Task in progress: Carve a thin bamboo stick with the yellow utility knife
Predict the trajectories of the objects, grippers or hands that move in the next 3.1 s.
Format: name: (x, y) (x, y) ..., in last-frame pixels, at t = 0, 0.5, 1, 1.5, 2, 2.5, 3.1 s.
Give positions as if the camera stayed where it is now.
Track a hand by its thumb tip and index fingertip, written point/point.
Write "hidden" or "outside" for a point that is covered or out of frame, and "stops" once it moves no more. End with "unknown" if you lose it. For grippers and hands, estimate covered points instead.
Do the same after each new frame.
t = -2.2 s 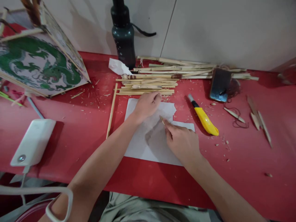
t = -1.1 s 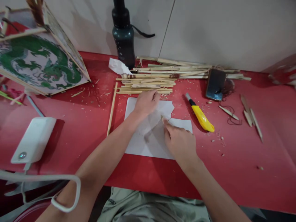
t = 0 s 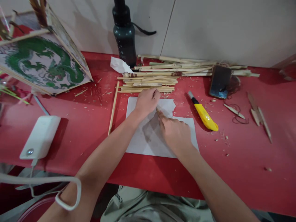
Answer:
short pointed bamboo stick: (159, 112) (158, 113) (161, 112) (162, 122) (164, 117) (166, 108) (169, 110)
left hand: (157, 91)/(159, 99) (157, 91)/(158, 100) (158, 92)/(158, 100) (158, 92)/(158, 100) (157, 92)/(159, 100) (159, 95)/(160, 101) (160, 97)/(164, 101)
right hand: (162, 120)/(160, 111) (163, 121)/(159, 112) (164, 124)/(161, 115) (166, 130)/(162, 119) (168, 128)/(163, 116) (170, 118)/(167, 110) (171, 118)/(168, 110)

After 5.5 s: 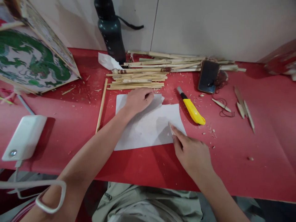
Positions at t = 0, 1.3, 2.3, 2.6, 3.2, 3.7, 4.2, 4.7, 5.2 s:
short pointed bamboo stick: (172, 130) (173, 130) (173, 122) (176, 144) (187, 114) (173, 119) (174, 117) (172, 117) (168, 114)
left hand: (151, 94)/(154, 99) (163, 118)/(166, 114) (162, 118)/(165, 115) (161, 119)/(165, 115) (165, 114)/(169, 111) (170, 115)/(166, 116) (164, 105)/(160, 113) (171, 115)/(166, 117) (155, 103)/(155, 112)
right hand: (176, 138)/(172, 127) (176, 136)/(172, 125) (177, 132)/(173, 123) (179, 149)/(174, 138) (188, 110)/(171, 106) (182, 117)/(171, 129) (184, 118)/(175, 127) (182, 119)/(172, 125) (181, 118)/(171, 120)

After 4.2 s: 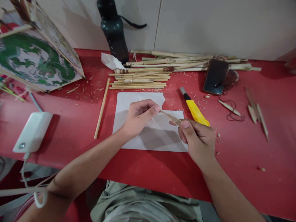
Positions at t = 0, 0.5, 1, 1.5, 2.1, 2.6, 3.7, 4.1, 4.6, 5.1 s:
short pointed bamboo stick: (172, 118) (170, 119) (166, 115) (167, 117) (171, 119) (170, 120) (174, 116) (177, 122) (171, 122) (173, 129)
left hand: (162, 106)/(158, 114) (168, 116)/(164, 118) (154, 104)/(153, 113) (163, 111)/(162, 112) (164, 116)/(168, 110) (164, 116)/(168, 112) (158, 114)/(161, 114) (158, 114)/(162, 111) (163, 127)/(164, 115) (164, 127)/(162, 114)
right hand: (183, 120)/(173, 129) (180, 121)/(170, 127) (179, 120)/(170, 121) (172, 121)/(165, 125) (174, 120)/(170, 125) (175, 121)/(168, 120) (180, 119)/(173, 116) (176, 124)/(170, 118) (175, 131)/(171, 121) (178, 141)/(172, 129)

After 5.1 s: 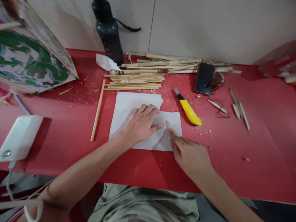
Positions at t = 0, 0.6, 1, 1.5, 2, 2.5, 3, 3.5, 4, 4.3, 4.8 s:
short pointed bamboo stick: (169, 128) (169, 122) (171, 123) (166, 123) (165, 124) (165, 122) (165, 120) (165, 123) (173, 139) (179, 125) (165, 109)
left hand: (161, 126)/(159, 113) (161, 126)/(159, 113) (161, 126)/(160, 113) (162, 126)/(161, 115) (160, 125)/(158, 116) (160, 125)/(158, 116) (160, 125)/(158, 116) (159, 125)/(159, 116) (162, 125)/(163, 112) (166, 124)/(168, 120) (158, 113)/(156, 117)
right hand: (174, 139)/(168, 128) (178, 137)/(170, 125) (177, 133)/(171, 120) (173, 133)/(167, 122) (174, 138)/(167, 126) (172, 135)/(167, 124) (173, 136)/(168, 125) (171, 135)/(166, 122) (181, 146)/(172, 134) (179, 122)/(171, 124) (164, 111)/(160, 117)

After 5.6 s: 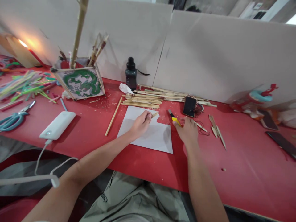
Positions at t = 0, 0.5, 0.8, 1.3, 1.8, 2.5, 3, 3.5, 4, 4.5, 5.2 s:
yellow utility knife: (176, 121) (170, 117) (163, 121) (160, 123) stops
left hand: (151, 114)/(152, 118) (151, 114)/(151, 118) (153, 114)/(151, 120) (155, 117)/(152, 121) (157, 118)/(154, 125) (158, 120)/(155, 123) (159, 120)/(155, 123) (159, 121)/(153, 129) (159, 121)/(151, 127) (159, 121)/(154, 127) (158, 121)/(144, 126)
right hand: (175, 121)/(180, 120) (168, 120)/(170, 117) (160, 121)/(161, 119) (157, 124)/(157, 122) (156, 125)/(158, 127) (155, 127)/(158, 130) (155, 127)/(158, 128) (155, 126)/(160, 131) (155, 125)/(160, 131) (155, 125)/(160, 131) (154, 124)/(158, 124)

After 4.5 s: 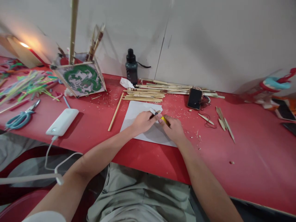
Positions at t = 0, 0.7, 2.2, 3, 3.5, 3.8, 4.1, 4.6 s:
short pointed bamboo stick: (154, 115) (153, 113) (153, 114) (153, 113) (150, 112) (149, 110) (150, 111) (152, 116)
yellow utility knife: (163, 118) (163, 119) (195, 97) (186, 100) (185, 101) (162, 113) (162, 115) (161, 118)
left hand: (162, 114)/(157, 122) (161, 114)/(147, 120) (160, 114)/(150, 118) (156, 112)/(153, 118) (155, 110)/(151, 117) (152, 109)/(150, 115) (153, 110)/(153, 116) (153, 113)/(154, 117)
right hand: (158, 119)/(164, 125) (157, 118)/(161, 118) (190, 98)/(195, 91) (182, 101)/(183, 98) (179, 100)/(180, 101) (157, 112)/(160, 114) (156, 115)/(160, 118) (155, 116)/(159, 122)

